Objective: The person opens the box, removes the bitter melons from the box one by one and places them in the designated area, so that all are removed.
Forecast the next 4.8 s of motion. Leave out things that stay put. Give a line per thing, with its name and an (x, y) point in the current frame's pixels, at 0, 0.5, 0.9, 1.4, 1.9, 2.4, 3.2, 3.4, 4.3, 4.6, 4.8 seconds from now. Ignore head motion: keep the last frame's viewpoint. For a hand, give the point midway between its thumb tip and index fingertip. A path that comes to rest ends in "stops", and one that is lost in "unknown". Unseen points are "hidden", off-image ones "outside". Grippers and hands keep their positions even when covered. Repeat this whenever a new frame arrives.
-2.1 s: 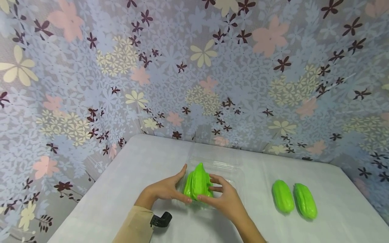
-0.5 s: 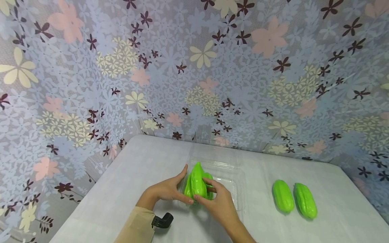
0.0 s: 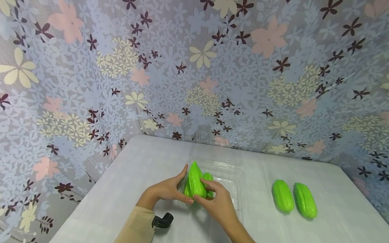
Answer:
green bitter melon with pointed tip: (196, 180) (199, 178) (209, 171) (221, 166) (233, 164) (242, 166) (261, 177) (262, 182) (271, 187) stops
right hand: (201, 186) (205, 183) (215, 176) (225, 171) (238, 168) (248, 168) (267, 178) (268, 182) (276, 188) stops

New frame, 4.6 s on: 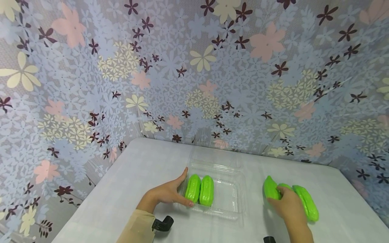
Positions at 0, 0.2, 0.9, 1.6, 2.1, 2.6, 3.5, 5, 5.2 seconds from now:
right hand: (277, 192) (277, 191) (272, 176) (255, 176) (241, 177) (227, 181) (218, 185) (208, 188) (207, 188)

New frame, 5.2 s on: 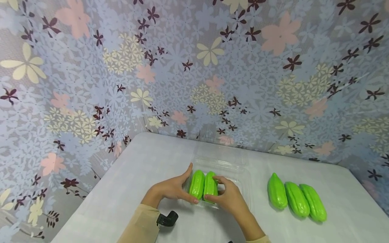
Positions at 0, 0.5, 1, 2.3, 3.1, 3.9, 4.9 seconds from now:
green bitter melon: (210, 188) (211, 187) (212, 185) (260, 176) (259, 186) (260, 192) (261, 193)
right hand: (212, 185) (213, 184) (215, 182) (265, 173) (263, 182) (264, 184) (247, 169)

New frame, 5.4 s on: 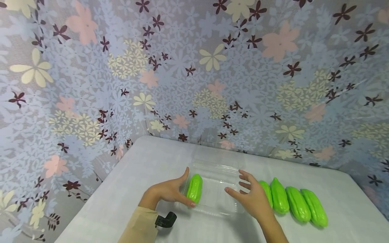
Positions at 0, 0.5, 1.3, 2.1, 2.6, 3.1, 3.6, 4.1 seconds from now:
green bitter melon: (194, 189) (194, 189) (194, 189) (194, 189) (194, 188) (198, 187) (205, 183) (220, 189)
right hand: (236, 177) (222, 183) (202, 187) (198, 187) (196, 185) (200, 182) (207, 179) (223, 188)

